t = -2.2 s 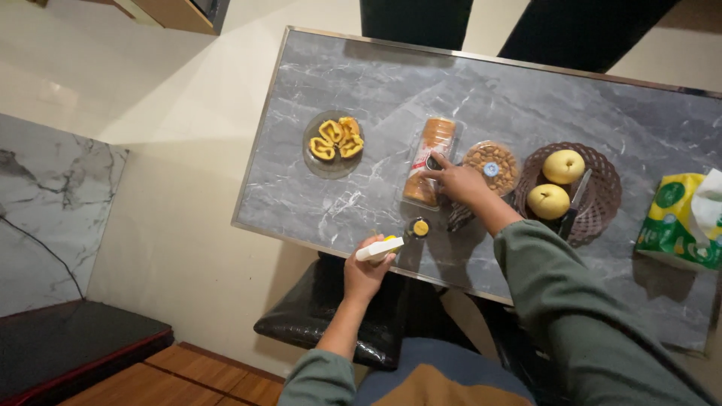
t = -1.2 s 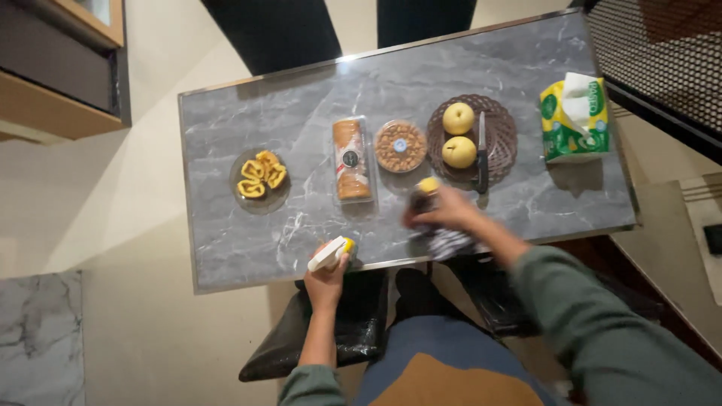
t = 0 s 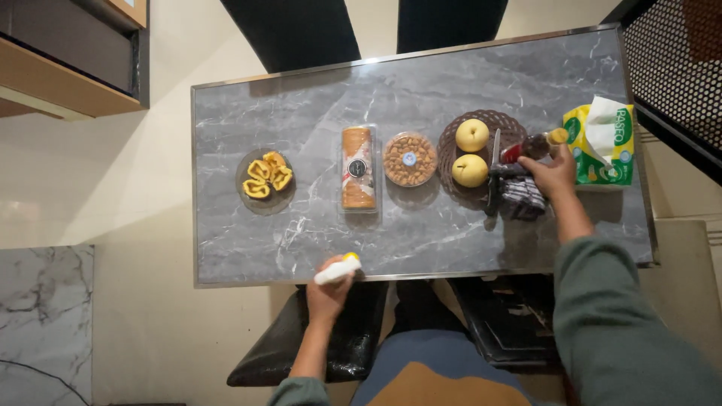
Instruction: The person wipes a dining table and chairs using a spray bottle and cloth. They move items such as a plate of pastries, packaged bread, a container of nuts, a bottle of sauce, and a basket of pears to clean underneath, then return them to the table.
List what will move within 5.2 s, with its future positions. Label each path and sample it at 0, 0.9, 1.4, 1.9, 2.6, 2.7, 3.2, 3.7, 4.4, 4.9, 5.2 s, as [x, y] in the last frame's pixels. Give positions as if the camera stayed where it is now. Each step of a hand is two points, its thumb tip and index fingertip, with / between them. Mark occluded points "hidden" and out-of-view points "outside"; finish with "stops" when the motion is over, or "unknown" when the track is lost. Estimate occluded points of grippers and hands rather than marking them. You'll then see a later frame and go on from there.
white and yellow spray bottle: [341, 268] [427, 219] [425, 226] [425, 226] [425, 226] [425, 226] [425, 226] [425, 226] [425, 226] [425, 226] [421, 230]
dark checkered cloth: [522, 196] [542, 197] [545, 193] [452, 304] [308, 243] [318, 251] [341, 272] [345, 275] [371, 276] [458, 259] [469, 234]
dark sauce bottle with yellow cap: [532, 147] [559, 158] [557, 145] stops
glass plate of pastries: [266, 180] [266, 180] [266, 180] [266, 180] [266, 180] [266, 180] [290, 189] [304, 191] [307, 181] [296, 180] [296, 180]
left hand: [355, 275]/[343, 259] [435, 232]/[419, 204] [423, 244]/[400, 214] [306, 253]/[314, 252] [252, 216]/[248, 215] [251, 208]/[245, 207] [278, 203]/[270, 198] [281, 205]/[275, 199] [284, 191]/[277, 191] [396, 253]/[381, 205] [416, 247]/[418, 222]
right hand: [519, 163]/[540, 145] [548, 164]/[572, 145] [551, 160]/[587, 137] [419, 281]/[423, 278] [293, 237]/[299, 230] [308, 245]/[312, 238] [335, 264]/[339, 256] [338, 267]/[342, 261] [365, 264]/[368, 258] [479, 246]/[484, 246] [443, 236]/[464, 222]

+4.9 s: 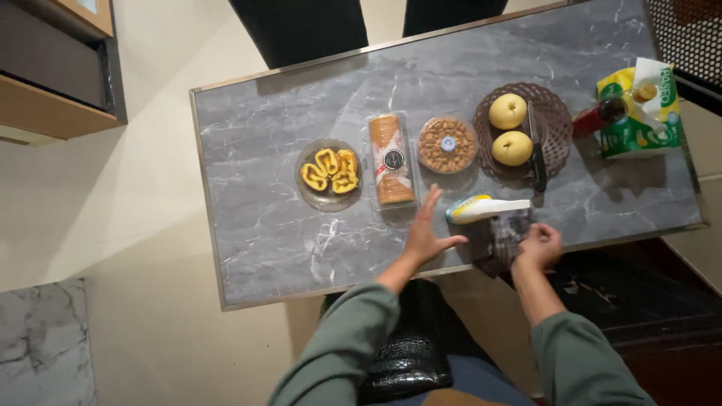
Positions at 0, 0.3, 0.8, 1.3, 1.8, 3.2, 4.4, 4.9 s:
white and yellow spray bottle: [481, 209] [480, 213] [313, 307] [176, 398] outside [71, 138] [103, 45] [101, 55]
dark checkered cloth: [508, 240] [525, 213] [410, 243] [276, 259] [277, 259] [246, 129] [315, 58] [207, 79]
left hand: [465, 240]/[440, 189] [479, 232]/[478, 205] [330, 319]/[313, 298] [182, 404]/[163, 392] outside/[90, 403] [68, 145]/[69, 125] [102, 50]/[111, 35] [95, 58]/[106, 45]
right hand: [530, 224]/[536, 223] [495, 218]/[517, 200] [401, 261]/[397, 235] [270, 284]/[264, 251] [272, 264]/[262, 250] [222, 136]/[239, 117] [298, 53]/[322, 44] [194, 92]/[192, 92]

